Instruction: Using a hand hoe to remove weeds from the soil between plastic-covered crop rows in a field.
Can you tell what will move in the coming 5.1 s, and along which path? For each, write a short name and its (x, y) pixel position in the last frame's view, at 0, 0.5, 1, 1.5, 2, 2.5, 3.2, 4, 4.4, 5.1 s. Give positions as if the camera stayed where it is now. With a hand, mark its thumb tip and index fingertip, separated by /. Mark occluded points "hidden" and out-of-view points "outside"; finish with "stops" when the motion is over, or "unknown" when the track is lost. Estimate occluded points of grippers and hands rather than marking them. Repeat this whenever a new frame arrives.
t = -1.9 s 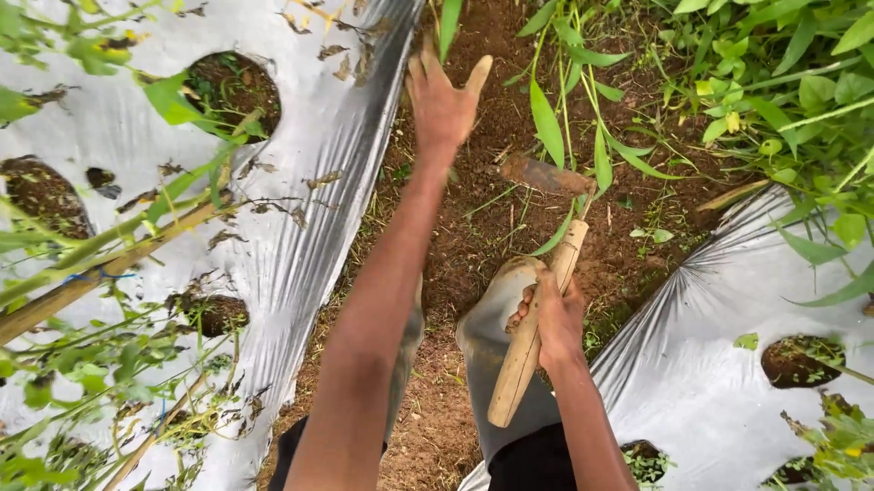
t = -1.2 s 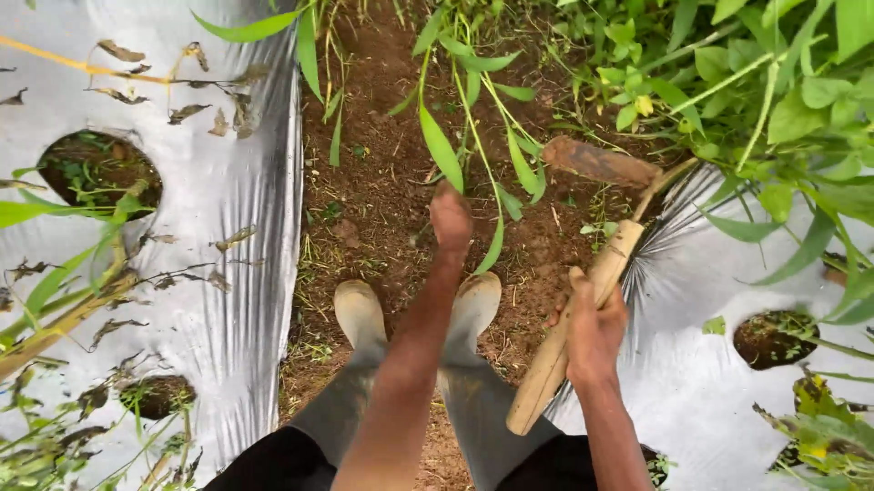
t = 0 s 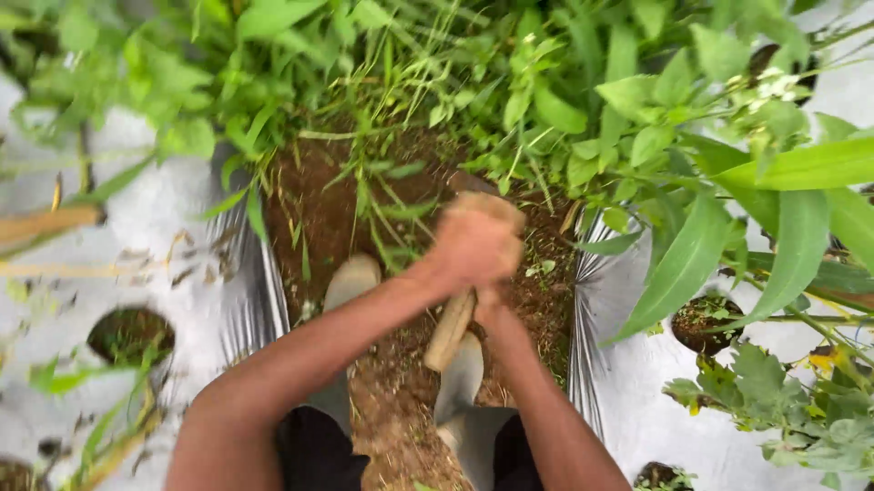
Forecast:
hand hoe with wooden handle: (467, 289) (511, 219) (608, 261) (542, 216) (523, 234) (538, 211) (572, 213) (547, 205) (551, 184) (551, 198)
left hand: (499, 249)/(498, 249) (594, 182)/(625, 168) (540, 151)/(548, 122) (509, 137)/(541, 119) (521, 135)/(540, 120) (528, 133)/(544, 117) (512, 137)/(534, 121) (507, 133)/(536, 117) (515, 137)/(538, 120) (597, 155)/(610, 154)
right hand: (460, 247)/(458, 256) (499, 227)/(502, 225) (587, 259)/(594, 265) (525, 218)/(529, 222) (502, 224)/(509, 232) (513, 209)/(528, 220) (536, 209)/(555, 222) (524, 210)/(532, 213) (531, 195)/(543, 200) (523, 199)/(534, 204)

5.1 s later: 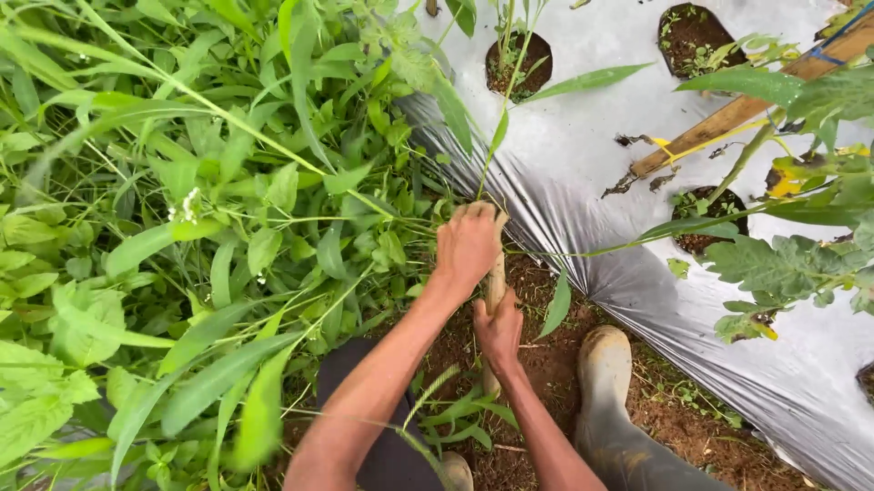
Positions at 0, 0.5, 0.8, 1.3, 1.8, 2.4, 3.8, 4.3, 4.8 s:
hand hoe with wooden handle: (496, 280) (535, 289) (529, 261) (516, 252) (493, 263) (501, 292) (539, 283) (524, 298) (501, 301)
left hand: (482, 228)/(491, 216) (465, 202)/(446, 183) (444, 240)/(426, 223) (440, 248)/(424, 223) (440, 251)/(424, 226) (443, 251)/(424, 227) (424, 285)/(429, 255) stops
right hand: (477, 303)/(490, 296) (509, 312)/(536, 301) (514, 277)/(519, 277) (502, 283)/(507, 277) (484, 297)/(488, 291) (487, 321)/(495, 316) (512, 305)/(518, 305) (502, 320)/(512, 314) (487, 329)/(497, 320)

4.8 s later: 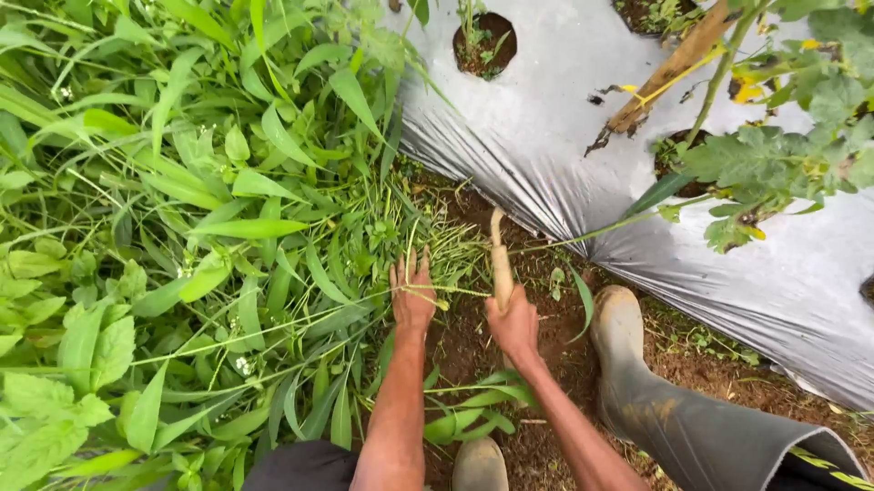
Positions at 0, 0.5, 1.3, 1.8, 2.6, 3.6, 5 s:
hand hoe with wooden handle: (501, 273) (475, 259) (483, 240) (468, 247) (468, 261) (506, 266) (527, 222)
left hand: (426, 275)/(425, 248) (424, 279)/(425, 252) (428, 280)/(426, 259) (428, 282)/(427, 257) (440, 283)/(426, 269) (430, 292)/(422, 264) (424, 307)/(421, 279)
right hand: (492, 301)/(500, 293) (464, 275)/(474, 277) (471, 275)/(486, 272) (462, 262)/(465, 264) (454, 278)/(468, 280) (488, 286)/(490, 286) (507, 236)/(502, 246)

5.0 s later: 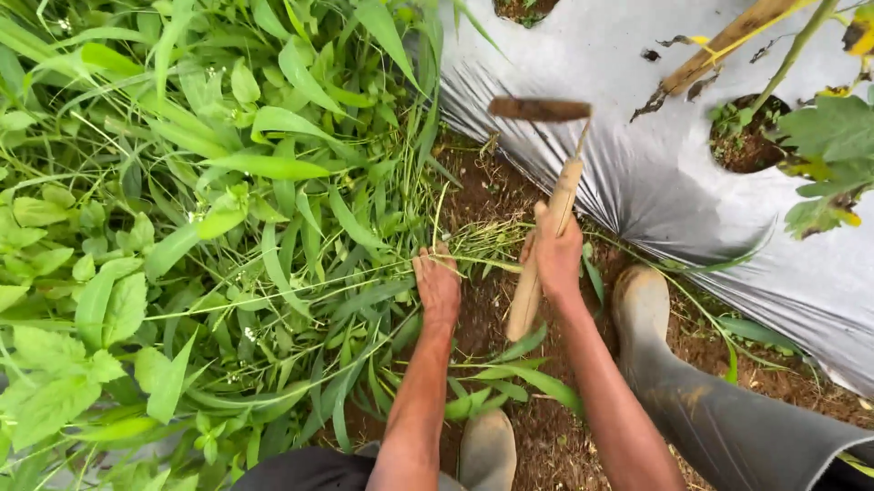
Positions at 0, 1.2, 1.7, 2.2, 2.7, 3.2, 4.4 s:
hand hoe with wooden handle: (561, 198) (525, 279) (561, 240) (553, 237) (552, 232) (543, 236) (569, 225)
left hand: (442, 281)/(440, 251) (449, 281)/(441, 265) (492, 214)/(491, 194) (507, 190)/(503, 186) (501, 197)/(502, 198) (503, 202)/(509, 208) (504, 234)/(499, 231)
right hand: (539, 212)/(531, 222) (508, 298)/(511, 307) (544, 258)/(550, 262) (538, 254)/(544, 259) (539, 254)/(548, 253) (537, 263)/(549, 256) (548, 246)/(556, 244)

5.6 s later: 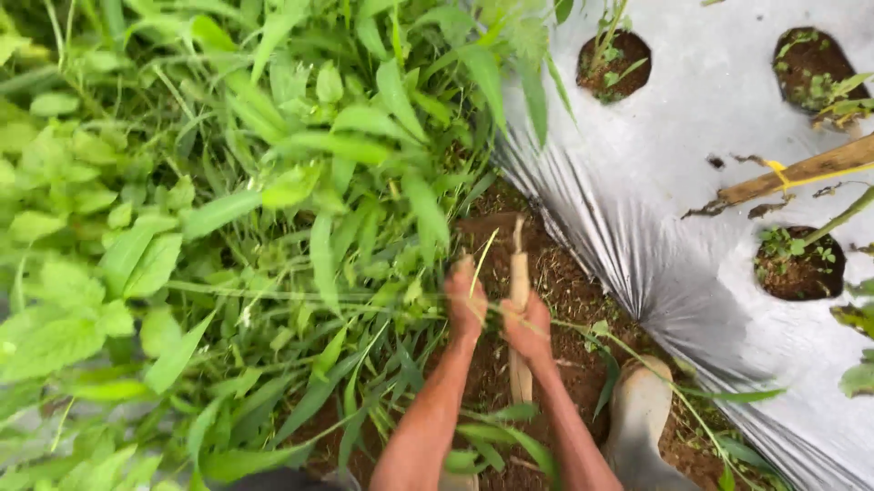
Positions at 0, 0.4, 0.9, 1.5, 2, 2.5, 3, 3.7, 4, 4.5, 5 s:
hand hoe with wooden handle: (519, 280) (501, 298) (577, 284) (531, 272) (521, 282) (519, 325) (556, 297) (546, 330) (540, 351) (554, 357) (587, 390)
left hand: (469, 268)/(476, 275) (475, 307)/(455, 278) (487, 342)/(474, 297) (465, 335)/(465, 308) (461, 339)/(463, 312) (468, 348)/(471, 292) (469, 337)/(459, 285) (486, 352)/(477, 310) (513, 332)/(504, 285) (524, 317)/(527, 280) (553, 295)/(536, 283)
right hand: (501, 302)/(510, 300) (488, 302)/(489, 316) (555, 286)/(547, 293) (505, 287)/(507, 292) (503, 291)/(506, 298) (505, 331)/(511, 345) (535, 304)/(537, 315) (530, 335)/(532, 350) (528, 355)/(519, 368) (534, 358)/(525, 370) (568, 385)/(557, 399)

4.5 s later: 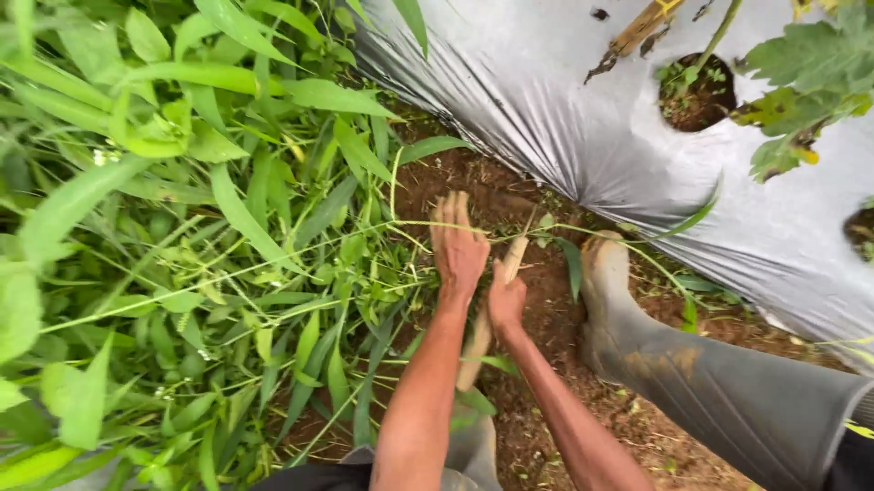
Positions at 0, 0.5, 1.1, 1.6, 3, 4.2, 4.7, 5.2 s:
hand hoe with wooden handle: (511, 262) (547, 277) (532, 241) (527, 229) (513, 234) (511, 224) (521, 234) (530, 234)
left hand: (469, 233)/(460, 195) (490, 202)/(471, 198) (475, 211)/(475, 212) (473, 214)/(474, 216) (457, 243)/(447, 225) (457, 245)/(443, 226) (455, 238)/(448, 221) (458, 211)/(441, 203)
right hand: (493, 269)/(489, 284) (529, 280)/(524, 296) (522, 253)/(528, 257) (514, 246)/(524, 247) (498, 254)/(508, 257) (507, 241)/(520, 235) (503, 252)/(516, 252) (510, 255)/(520, 255)

